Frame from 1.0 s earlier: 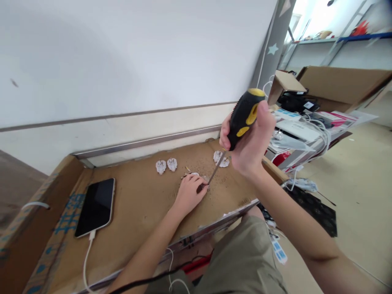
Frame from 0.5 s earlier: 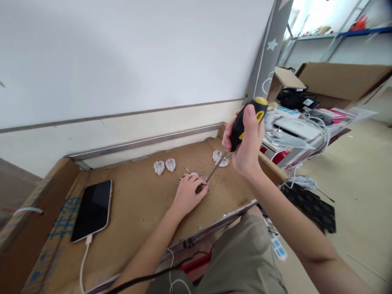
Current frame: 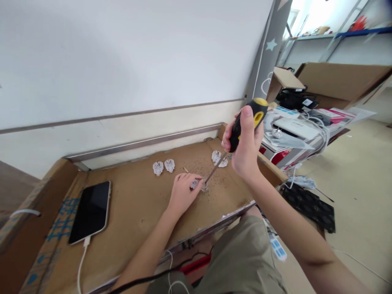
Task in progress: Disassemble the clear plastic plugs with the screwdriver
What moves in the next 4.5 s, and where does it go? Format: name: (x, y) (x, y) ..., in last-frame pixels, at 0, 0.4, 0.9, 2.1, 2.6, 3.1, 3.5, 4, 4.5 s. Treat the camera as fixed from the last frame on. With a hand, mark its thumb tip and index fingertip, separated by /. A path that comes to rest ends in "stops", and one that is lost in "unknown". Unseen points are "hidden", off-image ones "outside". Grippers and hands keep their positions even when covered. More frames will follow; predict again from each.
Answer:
black and yellow screwdriver: (230, 149) (237, 144) (236, 201) (213, 185) stops
left hand: (200, 181)/(201, 180) (175, 171)/(177, 170) (172, 175)/(174, 172) (171, 176)/(170, 173) (171, 177)/(170, 177) (172, 178)/(173, 177) (174, 177)/(175, 177) (205, 186)/(209, 184) (205, 186)/(207, 185)
right hand: (247, 109)/(239, 120) (274, 127)/(258, 130) (251, 220)/(260, 216) (219, 195)/(219, 195) (215, 194)/(218, 195) (214, 194)/(217, 195) (214, 193)/(216, 195) (218, 195)/(216, 188) (217, 194)/(216, 189)

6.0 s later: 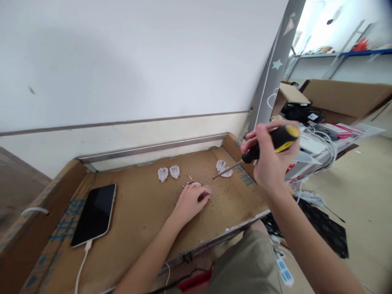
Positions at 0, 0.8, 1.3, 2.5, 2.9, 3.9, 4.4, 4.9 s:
black and yellow screwdriver: (246, 158) (236, 163) (237, 162) (235, 156) (223, 154) (237, 155) (245, 169) (227, 155)
right hand: (269, 125)/(276, 129) (251, 113)/(254, 129) (254, 110)/(257, 127) (267, 107)/(249, 111) (221, 118)/(233, 118) (258, 82)/(266, 84) (241, 145)/(257, 145) (230, 151)/(236, 138)

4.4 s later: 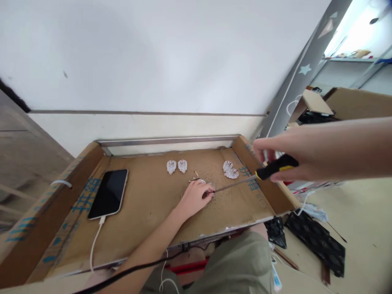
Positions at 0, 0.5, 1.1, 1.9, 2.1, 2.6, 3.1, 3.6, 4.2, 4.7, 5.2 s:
black and yellow screwdriver: (257, 176) (242, 160) (245, 165) (245, 165) (245, 166) (246, 166) (239, 160) (241, 162) (237, 162) (239, 164) (237, 159)
right hand: (257, 152)/(273, 154) (244, 156)/(252, 144) (254, 162)/(262, 147) (253, 160)/(262, 150) (256, 162)/(263, 153) (254, 163)/(262, 153) (247, 160)/(249, 148) (248, 151)/(256, 151) (243, 158)/(252, 148) (225, 133)/(244, 135) (230, 156)/(253, 147)

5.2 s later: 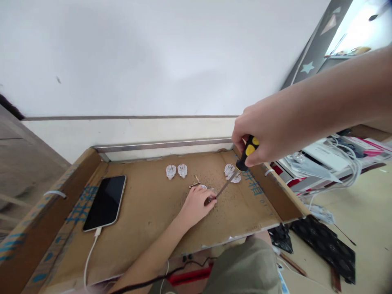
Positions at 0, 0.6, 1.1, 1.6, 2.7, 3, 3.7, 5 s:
black and yellow screwdriver: (241, 166) (241, 167) (238, 162) (267, 171) (232, 188) stops
clear plastic plug cover: (212, 196) (212, 196) (212, 196) (211, 194) (205, 169) (204, 171) (197, 178) (204, 173)
left hand: (215, 201)/(215, 199) (215, 201)/(216, 200) (215, 201)/(215, 200) (214, 201)/(216, 201) (190, 184)/(194, 181) (189, 188)/(190, 186) (190, 181)/(192, 178) (192, 184)/(194, 183)
right hand: (234, 163)/(259, 153) (243, 159)/(255, 149) (235, 110)/(246, 124) (276, 192)/(274, 180) (207, 167)/(206, 167) (207, 169)/(207, 170) (199, 176)/(198, 178) (208, 169)/(204, 170)

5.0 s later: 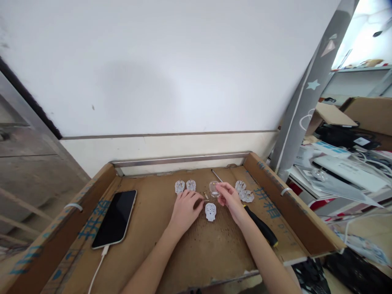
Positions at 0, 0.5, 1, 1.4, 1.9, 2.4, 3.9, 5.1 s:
clear plastic plug cover: (214, 189) (208, 192) (206, 196) (217, 184) (216, 187) (212, 188) (209, 190) (199, 189)
left hand: (201, 200)/(204, 200) (201, 196)/(203, 194) (202, 197)/(202, 196) (201, 192)/(204, 191) (205, 192)/(207, 193) (208, 194)/(210, 190) (205, 191)/(207, 189) (196, 182)/(197, 184)
right hand: (218, 185)/(214, 186) (212, 189)/(210, 187) (208, 194)/(206, 192) (221, 182)/(216, 182) (221, 184)/(216, 183) (215, 188)/(213, 182) (211, 190)/(209, 186) unknown

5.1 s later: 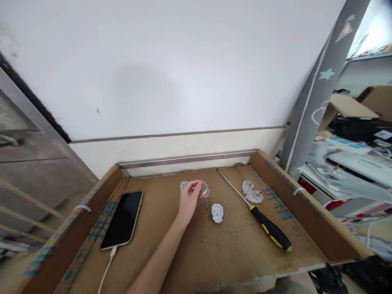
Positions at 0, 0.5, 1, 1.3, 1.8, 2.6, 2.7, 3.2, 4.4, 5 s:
clear plastic plug cover: (204, 190) (202, 190) (209, 194) (215, 200) (231, 195) (220, 203) (216, 202) (216, 202) (211, 194) (211, 194)
white plastic plug base: (217, 213) (217, 213) (217, 213) (217, 213) (210, 216) (212, 204) (212, 203) (215, 203) (212, 197) (213, 197)
left hand: (202, 183)/(202, 184) (198, 183)/(198, 183) (204, 186)/(205, 185) (213, 192)/(213, 188) (218, 228)/(212, 212) (212, 213)/(213, 190) (212, 213)/(215, 190) (212, 212)/(215, 190) (213, 203)/(208, 186) (208, 196)/(209, 191)

